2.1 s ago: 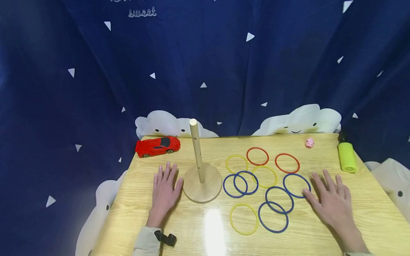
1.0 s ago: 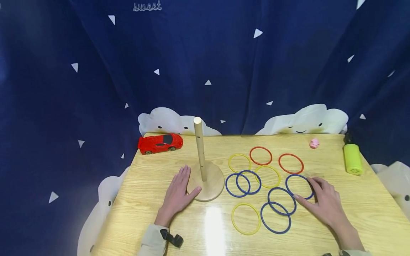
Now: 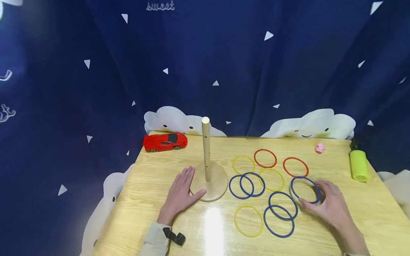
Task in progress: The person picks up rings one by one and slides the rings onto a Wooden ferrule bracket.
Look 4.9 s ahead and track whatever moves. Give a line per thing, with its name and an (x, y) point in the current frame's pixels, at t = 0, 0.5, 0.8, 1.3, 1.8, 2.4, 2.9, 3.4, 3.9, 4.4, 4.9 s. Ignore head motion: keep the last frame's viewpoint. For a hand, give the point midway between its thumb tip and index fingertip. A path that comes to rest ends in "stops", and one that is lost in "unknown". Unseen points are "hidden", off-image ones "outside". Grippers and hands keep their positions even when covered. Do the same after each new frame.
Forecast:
blue plastic ring: (305, 190) (288, 176) (276, 163) (254, 136) (228, 122) (213, 136) (214, 153) (213, 169) (212, 173) (208, 173) (208, 173)
right hand: (308, 192) (292, 178) (280, 164) (258, 138) (233, 123) (219, 136) (218, 154) (216, 168) (216, 172) (231, 175) (267, 181)

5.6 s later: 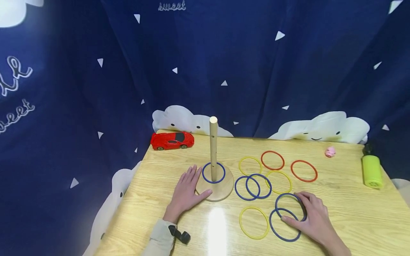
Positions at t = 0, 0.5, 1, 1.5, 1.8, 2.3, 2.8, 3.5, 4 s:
blue plastic ring: (290, 208) (290, 209) (290, 210) (292, 209) (292, 204) (286, 191) (271, 165) (236, 132) (215, 136)
right hand: (291, 206) (291, 209) (291, 210) (294, 210) (294, 205) (287, 193) (273, 167) (240, 134) (220, 137)

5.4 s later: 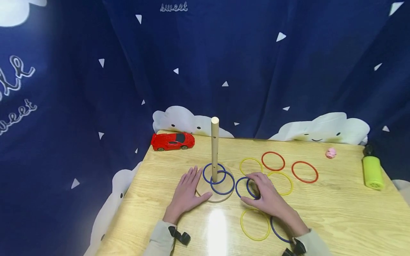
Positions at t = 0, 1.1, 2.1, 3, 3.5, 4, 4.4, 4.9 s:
blue plastic ring: (286, 226) (287, 226) (285, 225) (284, 223) (286, 220) (286, 202) (278, 180) (261, 144)
right hand: (246, 187) (286, 227) (286, 226) (286, 225) (288, 221) (288, 202) (282, 180) (266, 146)

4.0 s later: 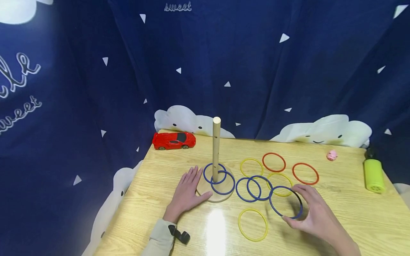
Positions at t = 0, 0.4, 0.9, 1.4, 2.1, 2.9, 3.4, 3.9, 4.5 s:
blue plastic ring: (286, 203) (279, 180) (262, 145) (245, 123) (217, 146) (215, 175) (212, 180) stops
right hand: (288, 204) (282, 181) (267, 147) (250, 124) (221, 146) (218, 175) (240, 201) (260, 221) (257, 225)

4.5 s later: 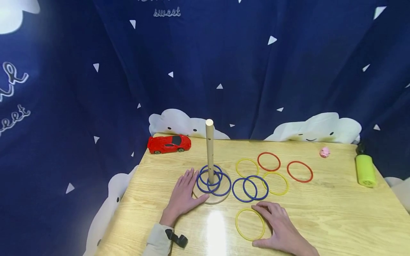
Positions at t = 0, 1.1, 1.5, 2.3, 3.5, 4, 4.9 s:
yellow plastic ring: (250, 225) (249, 226) (249, 225) (249, 224) (246, 181) (235, 154) (214, 136)
right hand: (254, 224) (251, 226) (251, 225) (252, 223) (250, 182) (241, 154) (220, 137)

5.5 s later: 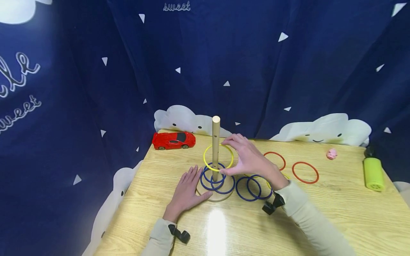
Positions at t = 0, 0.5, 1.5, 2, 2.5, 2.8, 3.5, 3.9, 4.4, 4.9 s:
yellow plastic ring: (218, 157) (217, 169) stops
right hand: (224, 157) (221, 169) (233, 175) (259, 180) (281, 183) (283, 184) (284, 186) (289, 185) (287, 184) (285, 184)

